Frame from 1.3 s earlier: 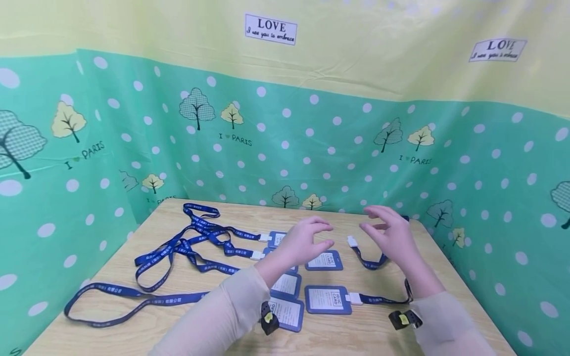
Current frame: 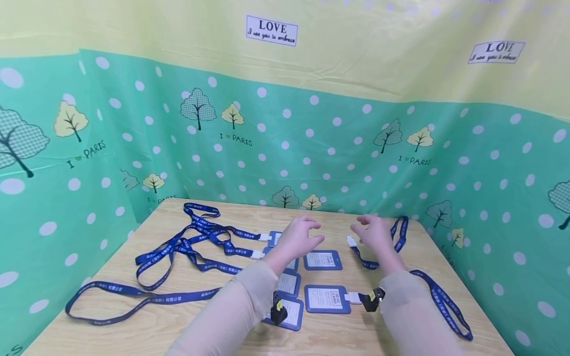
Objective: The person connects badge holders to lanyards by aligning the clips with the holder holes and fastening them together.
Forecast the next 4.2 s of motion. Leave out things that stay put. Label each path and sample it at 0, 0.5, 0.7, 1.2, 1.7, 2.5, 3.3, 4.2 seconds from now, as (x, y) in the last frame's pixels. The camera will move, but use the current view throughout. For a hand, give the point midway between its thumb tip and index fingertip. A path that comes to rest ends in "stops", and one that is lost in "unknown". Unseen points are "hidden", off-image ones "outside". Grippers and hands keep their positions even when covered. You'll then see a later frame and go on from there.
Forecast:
left hand: (320, 232) (317, 237) (317, 238) (316, 242) (316, 243) (324, 246) (331, 253) (343, 266)
right hand: (354, 222) (350, 236) (349, 239) (349, 244) (350, 247) (353, 251) (357, 257) (358, 262)

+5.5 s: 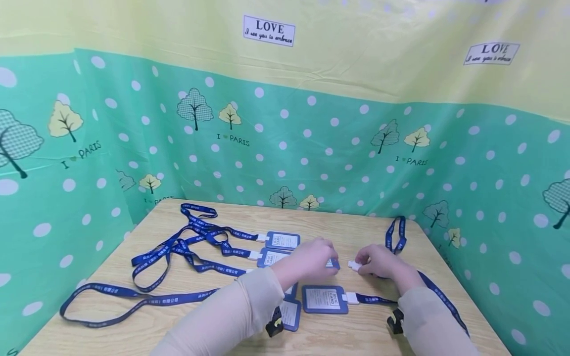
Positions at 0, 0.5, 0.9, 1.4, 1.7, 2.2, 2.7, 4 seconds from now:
left hand: (336, 269) (324, 256) (318, 262) (312, 270) (312, 269) (313, 271) (313, 273) (311, 282)

